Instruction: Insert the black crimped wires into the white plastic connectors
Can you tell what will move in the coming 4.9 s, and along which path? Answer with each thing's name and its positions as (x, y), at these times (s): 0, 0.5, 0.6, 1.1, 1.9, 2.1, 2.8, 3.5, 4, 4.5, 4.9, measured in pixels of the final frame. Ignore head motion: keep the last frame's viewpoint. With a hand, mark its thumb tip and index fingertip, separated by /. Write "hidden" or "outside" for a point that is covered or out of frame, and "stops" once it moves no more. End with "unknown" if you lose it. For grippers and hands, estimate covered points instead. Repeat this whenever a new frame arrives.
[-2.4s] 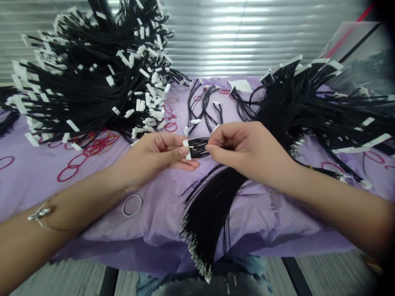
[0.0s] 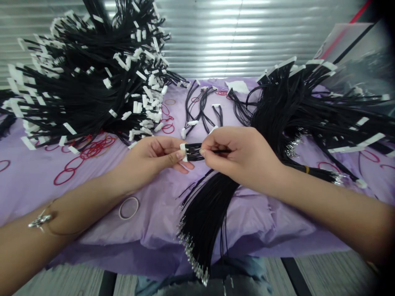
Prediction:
black wire harness with white connectors: (194, 151) (195, 153) (193, 152) (193, 153) (206, 142) (206, 142) (205, 143) (206, 143) (192, 148) (195, 150) (195, 152)
small bunch of black crimped wires: hidden hidden hidden hidden (198, 185) (197, 187) (194, 187) (197, 192) (202, 162) (210, 150) (212, 153)
left hand: (191, 153)/(193, 158) (193, 156)/(196, 159) (194, 157)/(197, 157) (193, 156)/(198, 155) (183, 141)/(183, 137) (183, 141)/(181, 137) (177, 140)/(176, 138) (177, 141)/(177, 138) (185, 152)/(187, 150) (191, 155)/(189, 152) (192, 155)/(191, 153)
right hand: (205, 154)/(207, 160) (203, 152)/(206, 161) (201, 152)/(204, 161) (196, 151)/(199, 158) (197, 188)/(200, 187) (197, 188)/(198, 189) (192, 195)/(197, 193) (194, 191)/(201, 191) (194, 165)/(193, 173) (208, 154)/(209, 161) (209, 157)/(209, 164)

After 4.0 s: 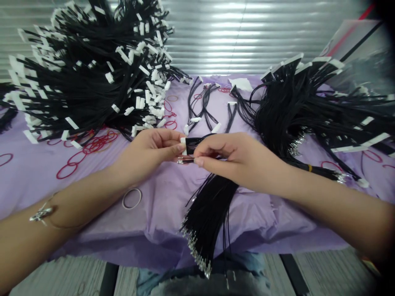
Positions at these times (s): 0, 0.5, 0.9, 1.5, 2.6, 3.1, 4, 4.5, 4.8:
black wire harness with white connectors: (196, 144) (199, 147) (199, 148) (199, 151) (198, 149) (198, 151) (201, 138) (209, 138) (197, 142)
small bunch of black crimped wires: (207, 158) (214, 147) (216, 149) (215, 151) (213, 152) (213, 153) hidden hidden hidden
black crimped wire: hidden hidden hidden hidden hidden hidden (197, 167) (197, 163) (208, 145)
left hand: (189, 148)/(191, 146) (195, 151)/(193, 148) (196, 152)/(195, 149) (194, 154)/(194, 151) (196, 152)/(194, 149) (197, 154)/(194, 150) (186, 140)/(187, 140) (185, 139)/(187, 139) (191, 145)/(191, 142)
right hand: (199, 161)/(198, 169) (212, 151)/(212, 158) (213, 153)/(212, 161) (212, 154)/(212, 161) (211, 155)/(211, 161) (209, 156)/(210, 163) (201, 164)/(197, 161) (200, 163)/(200, 166) (207, 146)/(205, 149)

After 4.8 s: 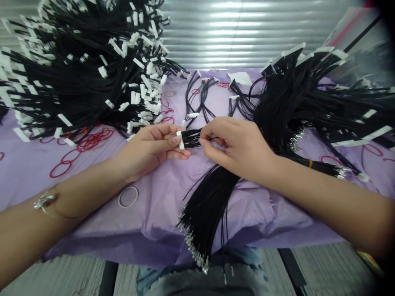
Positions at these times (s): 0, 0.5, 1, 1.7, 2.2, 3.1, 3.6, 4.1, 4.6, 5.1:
black wire harness with white connectors: (194, 137) (192, 141) (211, 132) (211, 133) (192, 135) (191, 133) (227, 123) outside hidden hidden
black wire harness with white connectors: (203, 102) (203, 102) (203, 102) (203, 102) (203, 102) (203, 102) (203, 102) (203, 102) (203, 102) (208, 78)
black crimped wire: hidden hidden hidden (189, 190) (206, 139) (206, 137) hidden hidden hidden hidden
left hand: (188, 140)/(188, 137) (191, 144)/(190, 141) (185, 135)/(183, 135) (183, 134)/(181, 135) (184, 137)/(185, 135) (188, 134)/(189, 131) (177, 122)/(179, 117) (190, 145)/(196, 139) (200, 160)/(209, 164) (193, 133)/(197, 128)
right hand: (204, 141)/(202, 144) (200, 146)/(198, 148) (194, 188)/(196, 189) (191, 184)/(192, 190) (206, 140)/(203, 143) (204, 135)/(201, 137) (267, 84)/(259, 94) outside outside/(273, 9) (217, 65)/(220, 93)

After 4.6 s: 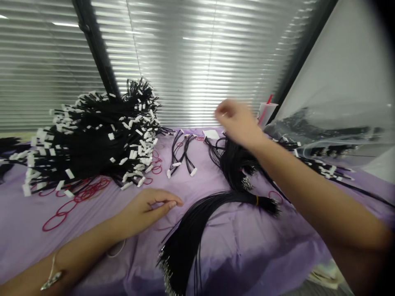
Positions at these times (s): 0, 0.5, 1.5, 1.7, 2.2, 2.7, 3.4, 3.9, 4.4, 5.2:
black wire harness with white connectors: (186, 154) (186, 141) (164, 160) (192, 158) (189, 155) (186, 159) (215, 183) (187, 194) (178, 190) (177, 185)
small bunch of black crimped wires: hidden hidden hidden hidden hidden (173, 237) (172, 215) (183, 187) (184, 188) (186, 183)
left hand: (177, 203)/(185, 205) (172, 184)/(176, 180) (168, 186)/(169, 186) (164, 200)/(174, 201) (153, 165)/(152, 170) (153, 167)/(156, 170) (173, 197)/(174, 194) (171, 194)/(172, 190) (170, 190)/(171, 187) (167, 188)/(169, 184)
right hand: (216, 116)/(212, 118) (186, 143)/(191, 155) (166, 190)/(163, 178) (166, 185)/(162, 171) (185, 205)/(196, 208) (177, 248)/(179, 253) (166, 220)/(167, 224) (179, 191)/(182, 195) (176, 191)/(179, 195) (179, 185)/(179, 187)

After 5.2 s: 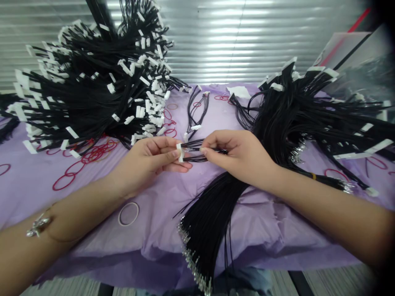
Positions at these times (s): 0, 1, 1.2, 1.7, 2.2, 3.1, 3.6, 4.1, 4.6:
black wire harness with white connectors: (196, 152) (196, 154) (197, 156) (197, 158) stops
small bunch of black crimped wires: (213, 150) (213, 156) (214, 157) (213, 158) (213, 157) (214, 156) (215, 162) stops
left hand: (187, 154)/(189, 150) (190, 156)/(191, 152) (190, 157)/(191, 153) (194, 159)/(194, 156) (192, 159)/(192, 155) (193, 160)/(194, 157) stops
right hand: (203, 151)/(202, 154) (207, 157)/(204, 159) (207, 158)/(205, 162) (205, 160)/(204, 165) (205, 160)/(206, 163) (207, 161)/(207, 164) (206, 162)/(207, 168) (207, 164)/(209, 170) (206, 166)/(208, 171)

